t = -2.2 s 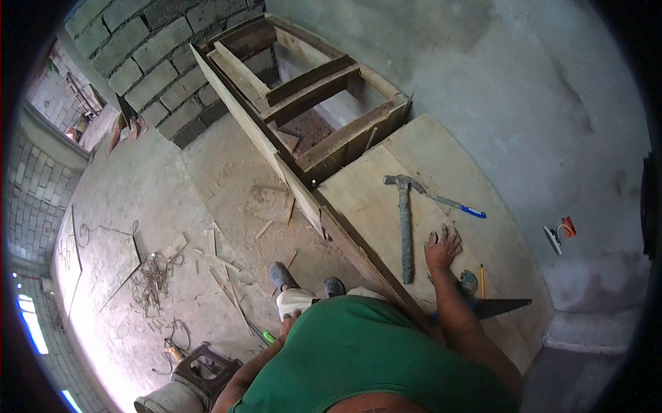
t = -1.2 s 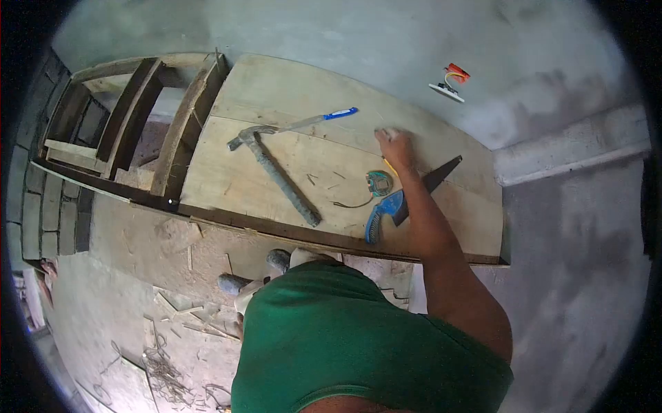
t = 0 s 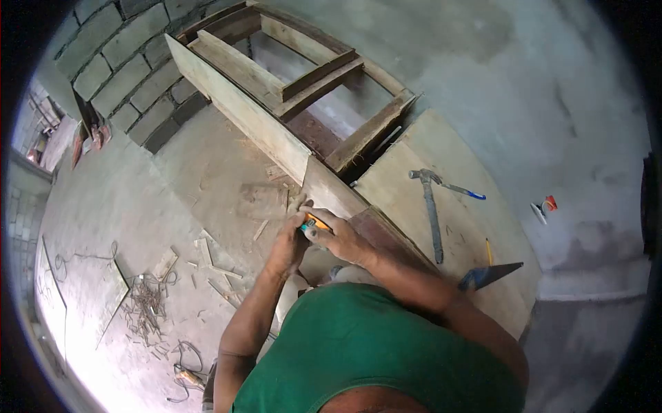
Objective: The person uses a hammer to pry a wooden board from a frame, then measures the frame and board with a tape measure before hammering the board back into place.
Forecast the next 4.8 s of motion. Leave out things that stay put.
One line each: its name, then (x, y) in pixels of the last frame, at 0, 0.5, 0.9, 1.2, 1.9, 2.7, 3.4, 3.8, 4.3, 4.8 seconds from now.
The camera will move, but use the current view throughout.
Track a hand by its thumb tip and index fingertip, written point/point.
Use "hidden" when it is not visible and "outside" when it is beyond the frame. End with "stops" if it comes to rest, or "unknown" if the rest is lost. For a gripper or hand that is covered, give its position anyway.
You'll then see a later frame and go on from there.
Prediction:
teal and orange tape measure: (314, 224) (336, 162) (374, 158) (400, 169) (392, 173) (433, 177) hidden hidden (447, 213) (447, 213)
claw hammer with gray wrapped handle: (431, 214) (431, 214) (431, 214) (431, 214) (431, 214) (431, 214) (433, 204) (400, 142) (296, 96) (288, 91)
left hand: (301, 210)/(315, 202) (325, 155)/(328, 158) (313, 121)/(315, 121) (309, 108)/(310, 108) (307, 108)/(309, 111) (358, 141)/(357, 145) (278, 90)/(274, 88) (345, 130)/(337, 120) (268, 107)/(267, 98) (259, 89)/(262, 80)
right hand: (310, 230)/(307, 204) (330, 166)/(333, 147) (369, 163)/(368, 149) (393, 172)/(392, 165) (389, 181)/(391, 172) (423, 177)/(438, 167) (429, 206)/(440, 202) (396, 121)/(393, 131) (299, 86)/(298, 89) (294, 83)/(290, 88)

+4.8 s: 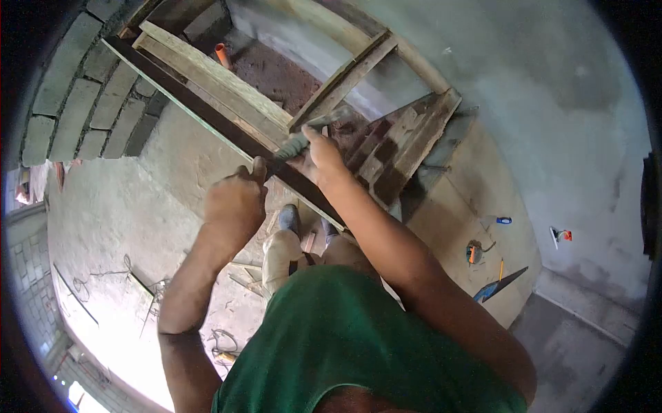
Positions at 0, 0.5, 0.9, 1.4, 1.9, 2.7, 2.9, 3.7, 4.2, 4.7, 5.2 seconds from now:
claw hammer with gray wrapped handle: (300, 142) (291, 132) (303, 117) (302, 113) (326, 111) (326, 163) (335, 158) (391, 161) (491, 176) (398, 77) (407, 79)
left hand: (261, 187)/(260, 159) (253, 173)/(245, 155) (257, 149)/(250, 129) (251, 135)/(246, 117) (292, 125)/(285, 122) (338, 230)/(309, 198) (358, 229)/(335, 198) (339, 140)/(339, 141) (423, 221)/(420, 218) (314, 106)/(301, 101) (312, 106)/(302, 103)
right hand: (307, 122)/(301, 126) (300, 119)/(297, 130) (315, 104)/(303, 121) (337, 84)/(346, 85) (352, 95)/(355, 99) (334, 122)/(349, 116) (333, 152)/(331, 151) (382, 163)/(381, 159) (478, 175)/(474, 170) (390, 71)/(394, 71) (392, 57)/(391, 63)

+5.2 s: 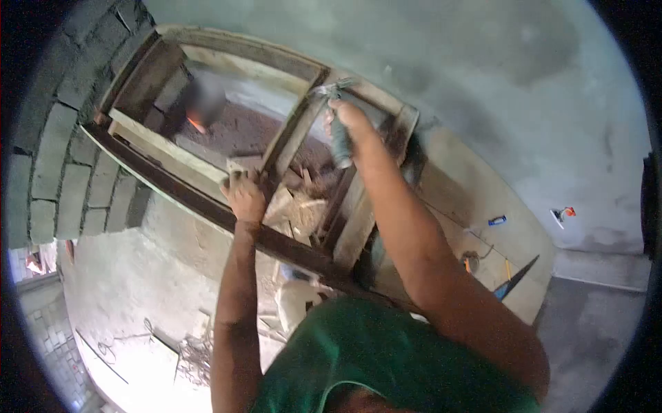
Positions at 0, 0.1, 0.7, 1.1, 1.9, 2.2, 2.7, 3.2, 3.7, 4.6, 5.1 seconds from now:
claw hammer with gray wrapped handle: (338, 122) (340, 140) (320, 115) (350, 143) (314, 103) (323, 123) (328, 114) (352, 130) (360, 109) (374, 214) (476, 293)
left hand: (261, 173)/(253, 172) (260, 174)/(253, 172) (259, 174)/(253, 167) (258, 175)/(249, 168) (305, 143)/(299, 134) (321, 163)/(305, 152) (333, 150)/(326, 134) (369, 179)/(357, 166) (298, 211)/(293, 204) (367, 183)/(366, 188) (424, 270)/(416, 270)
right hand: (322, 102)/(323, 108) (330, 117)/(332, 124) (313, 113)/(319, 112) (336, 139)/(339, 137) (300, 100)/(308, 106) (324, 109)/(319, 116) (325, 101)/(326, 106) (344, 110)/(343, 116) (361, 113)/(366, 109) (395, 256)/(401, 249) (468, 305)/(468, 306)

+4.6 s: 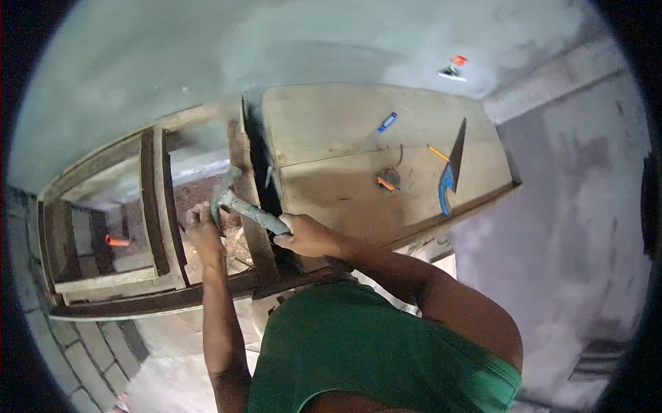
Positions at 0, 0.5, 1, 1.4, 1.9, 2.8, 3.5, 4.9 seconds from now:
teal and orange tape measure: (388, 181) (388, 181) (388, 181) (380, 173) (322, 231) (346, 218) (336, 211) (334, 209)
claw hammer with gray wrapped handle: (251, 213) (422, 198) (433, 183) (429, 177) stops
left hand: (209, 200)/(212, 204) (338, 221)/(334, 226) (366, 225)/(348, 221) (355, 229)/(345, 227) (308, 238)/(306, 236) (204, 253)/(208, 247) (194, 287)/(189, 299) (198, 297)/(201, 295)
right hand: (278, 238)/(283, 227) (417, 215)/(418, 216) (418, 189)/(420, 166) (383, 183)/(383, 160) (326, 249)/(312, 226) (344, 226)/(341, 215) (332, 223)/(322, 212) (333, 220)/(323, 209)

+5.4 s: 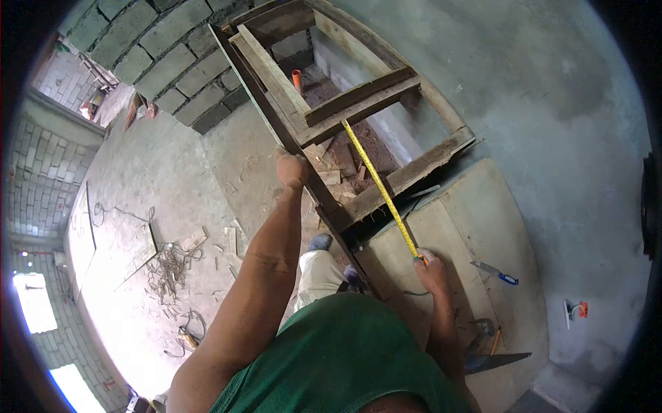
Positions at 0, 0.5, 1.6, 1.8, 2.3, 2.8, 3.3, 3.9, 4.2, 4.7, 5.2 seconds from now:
teal and orange tape measure: (420, 259) (421, 258) (413, 250) (410, 250) (408, 248) (407, 245) (412, 239) stops
right hand: (417, 257)/(420, 247) (417, 257)/(420, 247) (408, 249)/(412, 240) (407, 249)/(410, 240) (402, 246)/(405, 238) (401, 244)/(404, 236) (406, 238)/(411, 234) stops

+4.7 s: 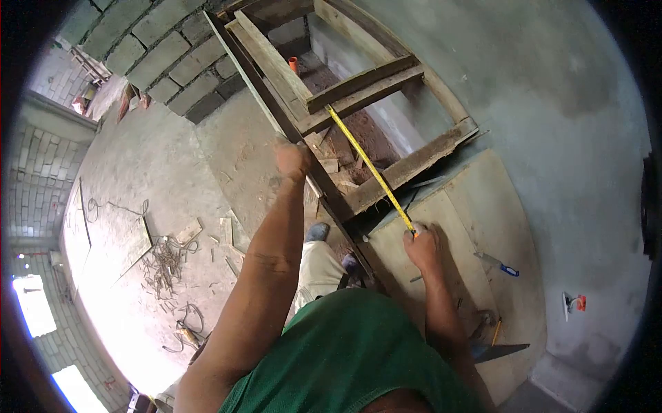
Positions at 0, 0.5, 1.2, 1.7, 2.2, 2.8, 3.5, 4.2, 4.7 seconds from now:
teal and orange tape measure: (416, 231) (416, 231) (415, 229) (415, 229) (415, 230) (416, 230) (466, 230) (483, 170) (485, 170)
left hand: (303, 141)/(298, 148) (300, 141)/(297, 149) (303, 139)/(297, 146) (301, 138)/(297, 146) (303, 139)/(298, 148) (303, 141)/(297, 149) (302, 139)/(295, 143) (302, 141)/(288, 142) (299, 142)/(291, 136)
right hand: (410, 230)/(415, 224) (410, 228)/(415, 225) (409, 229)/(415, 224) (409, 227)/(416, 223) (410, 228)/(415, 226) (409, 228)/(414, 224) (462, 229)/(462, 224) (481, 170)/(484, 170) (479, 169)/(485, 165)

